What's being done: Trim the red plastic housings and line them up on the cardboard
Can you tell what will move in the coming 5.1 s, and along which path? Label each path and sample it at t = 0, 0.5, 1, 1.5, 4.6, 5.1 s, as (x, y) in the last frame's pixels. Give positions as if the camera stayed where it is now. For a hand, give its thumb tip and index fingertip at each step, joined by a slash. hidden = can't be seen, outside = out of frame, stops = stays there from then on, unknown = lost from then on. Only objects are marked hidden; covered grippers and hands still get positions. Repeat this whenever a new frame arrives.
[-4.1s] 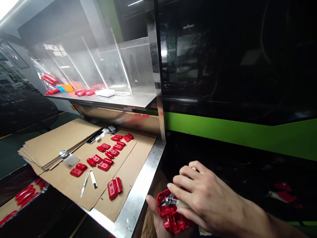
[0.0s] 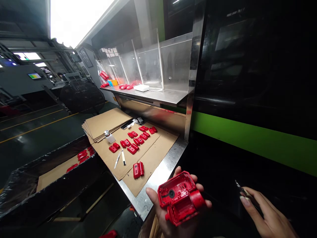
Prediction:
red plastic housing: (180, 198) (178, 195) (175, 193) (172, 190) (153, 140) (153, 140)
red plastic housing: (138, 170) (138, 170) (138, 170) (138, 170) (148, 168) (198, 201)
white-handled cutting pliers: (243, 191) (238, 191) (234, 191) (232, 190) hidden hidden
right hand: (243, 196)/(239, 189) (238, 195)/(235, 187) (235, 196)/(233, 187) (234, 195)/(231, 187) unknown

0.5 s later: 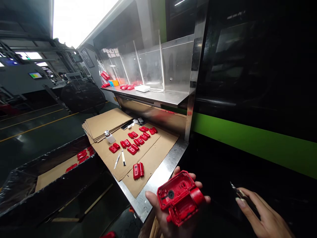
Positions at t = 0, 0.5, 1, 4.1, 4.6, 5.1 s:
red plastic housing: (180, 198) (178, 195) (175, 192) (154, 141) stops
red plastic housing: (138, 171) (138, 171) (138, 171) (148, 169) (199, 203) (204, 206)
white-handled cutting pliers: (239, 193) (235, 194) (233, 193) hidden hidden (219, 217)

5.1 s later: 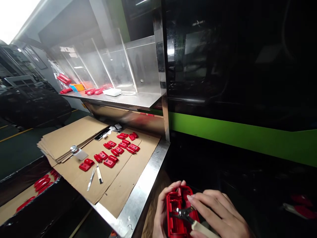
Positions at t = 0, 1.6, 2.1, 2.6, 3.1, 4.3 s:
red plastic housing: (180, 212) (179, 214) (178, 213) (175, 212) (171, 211) (174, 218)
white-handled cutting pliers: (192, 221) (200, 213) (202, 212) (204, 210) (189, 223) (181, 232)
left hand: (174, 225)/(170, 192) (168, 195)/(167, 183) (165, 193)/(167, 184) unknown
right hand: (192, 232)/(189, 199) (202, 220)/(201, 194) unknown

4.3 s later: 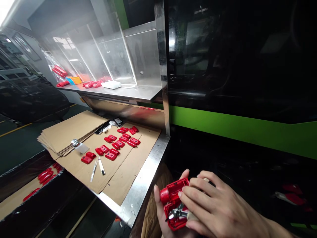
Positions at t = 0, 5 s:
white-handled cutting pliers: (183, 214) (198, 172)
right hand: (183, 214)/(180, 196) (194, 180)/(197, 173)

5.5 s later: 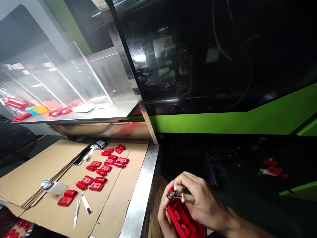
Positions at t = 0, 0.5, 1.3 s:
white-handled cutting pliers: (180, 196) (217, 165) (211, 169)
right hand: (175, 197)/(176, 197) (209, 165)/(209, 168) (205, 173)/(209, 170)

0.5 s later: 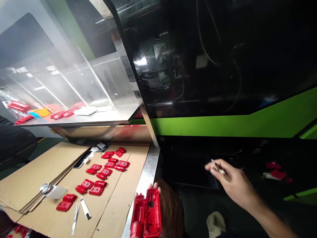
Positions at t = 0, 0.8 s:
red plastic housing: (147, 214) (149, 221)
white-handled cutting pliers: (219, 169) (214, 174)
left hand: (144, 213)/(141, 193) outside/(146, 186)
right hand: (212, 170)/(211, 172) (207, 178)/(211, 175)

